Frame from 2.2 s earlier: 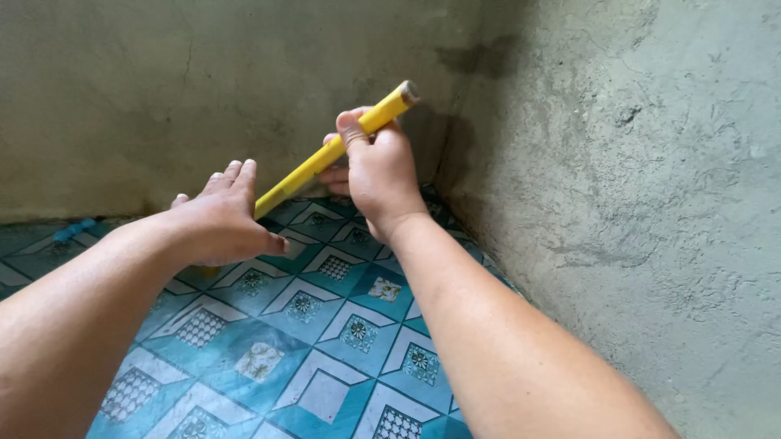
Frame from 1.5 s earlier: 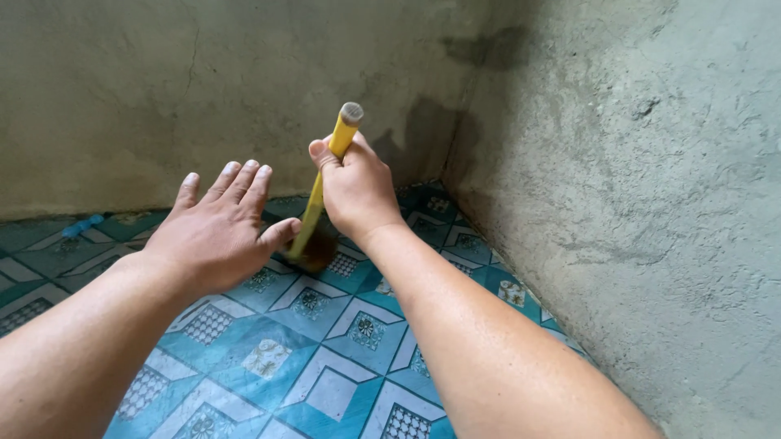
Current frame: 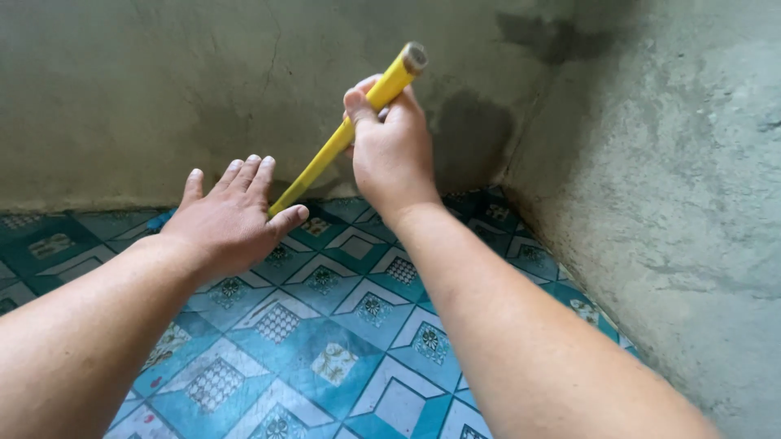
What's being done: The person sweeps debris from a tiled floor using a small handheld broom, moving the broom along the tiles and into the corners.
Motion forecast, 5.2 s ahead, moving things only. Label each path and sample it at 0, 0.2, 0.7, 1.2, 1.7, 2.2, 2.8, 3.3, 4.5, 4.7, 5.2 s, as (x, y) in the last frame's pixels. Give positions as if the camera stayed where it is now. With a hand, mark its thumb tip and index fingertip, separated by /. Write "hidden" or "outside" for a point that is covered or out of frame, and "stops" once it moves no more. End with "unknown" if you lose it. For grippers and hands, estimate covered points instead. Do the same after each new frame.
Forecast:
yellow-handled broom: (320, 161) (347, 136) (323, 143) (343, 81) (474, 127) (413, 129) (295, 151) (273, 117) (180, 136) (160, 164) (143, 144)
left hand: (303, 209)/(268, 156) (298, 200)/(268, 152) (292, 170)/(267, 127) (315, 144)/(295, 105) (358, 174)/(336, 137) (332, 188)/(299, 149) (278, 198)/(234, 160) (226, 215)/(172, 175) (147, 242)/(73, 199) (146, 243)/(71, 200) (135, 243)/(65, 197)
right hand: (352, 92)/(356, 98) (348, 74)/(357, 82) (336, 95)/(340, 104) (357, 20)/(364, 29) (465, 134)/(475, 127) (400, 132)/(413, 134) (297, 103)/(300, 110) (263, 56)/(274, 56) (130, 46)/(145, 43) (105, 75)/(133, 76) (159, 36)/(174, 42)

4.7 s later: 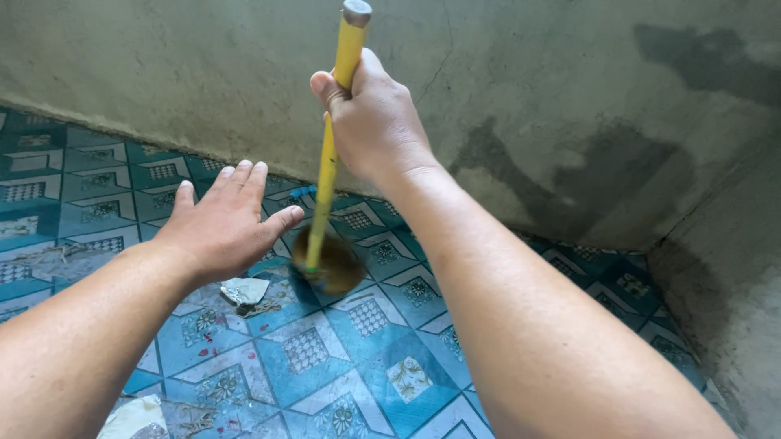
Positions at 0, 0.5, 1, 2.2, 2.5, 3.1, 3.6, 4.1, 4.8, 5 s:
yellow-handled broom: (330, 152) (323, 132) (323, 169) (282, 146) (301, 148) (276, 152) (333, 159) (279, 155) (341, 125) (321, 164)
crumpled white foil scrap: (244, 290) (244, 290) (244, 290) (244, 290) (244, 290) (195, 299) stops
left hand: (296, 213)/(257, 163) (289, 211)/(254, 160) (279, 216)/(246, 166) (274, 205)/(237, 151) (271, 207)/(235, 152) (264, 207)/(229, 155) (272, 211)/(235, 160) (270, 195)/(236, 146) (257, 201)/(220, 155) (255, 206)/(223, 164)
right hand: (316, 72)/(334, 75) (365, 45)/(373, 52) (310, 77)/(332, 78) (276, 99)/(287, 97) (280, 76)/(297, 65) (286, 84)/(298, 85) (317, 90)/(329, 80) (289, 79)/(303, 79) (328, 125)/(332, 115) (315, 139)/(320, 129)

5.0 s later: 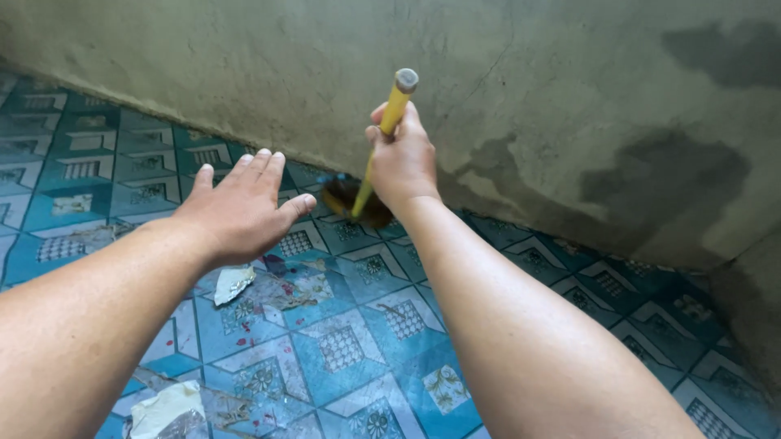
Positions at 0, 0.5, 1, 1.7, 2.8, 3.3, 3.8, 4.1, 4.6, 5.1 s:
yellow-handled broom: (375, 159) (289, 134) (289, 99) (203, 83) (126, 79) (168, 76) (147, 116) (133, 108) (112, 31) (148, 85)
crumpled white foil scrap: (233, 283) (233, 283) (233, 283) (165, 289) (173, 284) stops
left hand: (307, 199)/(275, 153) (276, 188)/(241, 143) (228, 183)/(194, 135) (195, 166)/(179, 119) (157, 154)/(159, 110) (165, 153)/(173, 110) (170, 155)/(179, 111) (156, 163)/(159, 120) (181, 204)/(177, 155) (180, 209)/(173, 160)
right hand: (371, 131)/(378, 121) (298, 92)/(307, 78) (281, 16)/(295, 3) outside outside/(167, 6) outside (149, 31)/(187, 29) (151, 34)/(177, 39) (98, 54)/(121, 3) (116, 85)/(166, 66)

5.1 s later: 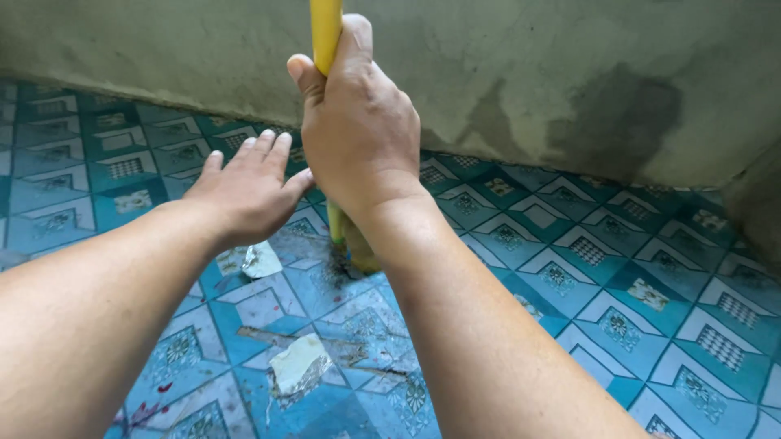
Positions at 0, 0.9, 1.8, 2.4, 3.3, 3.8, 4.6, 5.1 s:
yellow-handled broom: (326, 55) (275, 111) (220, 75) (274, 115) (288, 138) (218, 113) (240, 131) (179, 81)
left hand: (312, 173)/(282, 133) (260, 189)/(234, 139) (201, 188)/(171, 135) (225, 199)/(201, 147) (219, 201)/(194, 146) (216, 193)/(186, 138) (201, 207)/(170, 150) (168, 202)/(138, 146)
right hand: (302, 57)/(340, 35) (236, 50)/(274, 26) outside (260, 16)/(280, 34) (248, 64)/(284, 102) (195, 6)/(222, 41) (183, 14)/(225, 48) outside

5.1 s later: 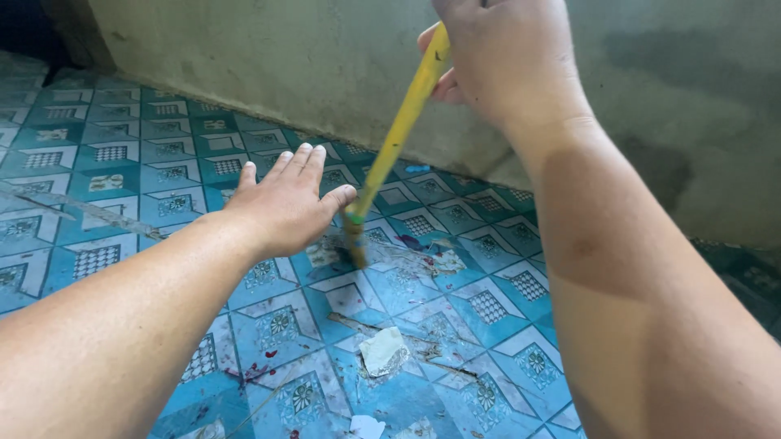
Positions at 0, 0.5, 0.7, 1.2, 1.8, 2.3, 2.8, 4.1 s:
yellow-handled broom: (412, 105) (407, 158) (366, 156) (309, 96) (349, 146) (338, 89) (360, 139) (318, 112)
left hand: (347, 190)/(318, 146) (338, 182)/(308, 141) (334, 179)/(306, 137) (292, 162)/(267, 122) (312, 164)/(292, 124) (307, 162)/(291, 124) unknown
right hand: (429, 45)/(420, 7) (390, 83)/(408, 99) (359, 53)/(375, 76) outside/(333, 21) (331, 58)/(355, 71) outside/(359, 9) (343, 67)/(368, 79) (322, 41)/(342, 59)

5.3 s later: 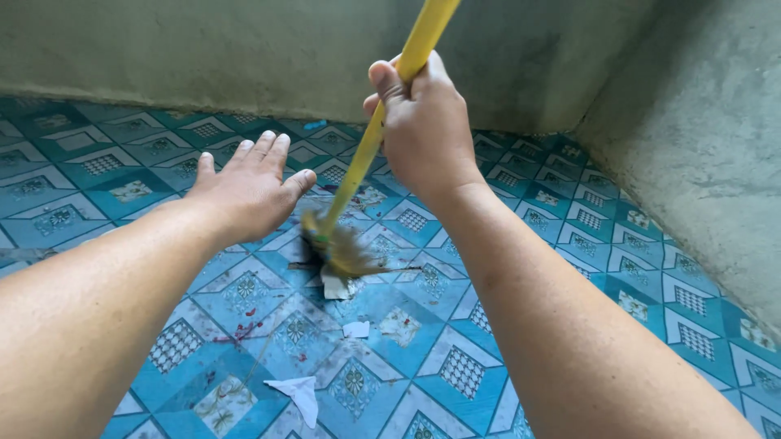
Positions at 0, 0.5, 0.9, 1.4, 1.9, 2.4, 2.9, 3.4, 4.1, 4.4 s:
yellow-handled broom: (372, 137) (406, 130) (415, 196) (359, 141) (369, 188) (348, 138) (422, 199) (365, 145) (434, 184) (376, 187)
cream foil-edged wrapper: (338, 284) (312, 310) (312, 310) (299, 321) (300, 308) (245, 320) (244, 311) stops
left hand: (309, 175)/(282, 134) (314, 189)/(281, 142) (331, 195)/(298, 147) (317, 186)/(287, 141) (313, 194)/(284, 150) (302, 180)/(271, 134) (322, 198)/(286, 145) (311, 182)/(279, 138) (307, 197)/(275, 156) (303, 193)/(270, 154)
right hand: (376, 62)/(384, 72) (402, 34)/(424, 36) (399, 107)/(419, 106) (366, 34)/(376, 51) (335, 116)/(378, 115) (369, 40)/(378, 57) (386, 108)/(416, 99) (406, 53)/(410, 61) (407, 140)/(429, 135) (366, 114)/(386, 123)

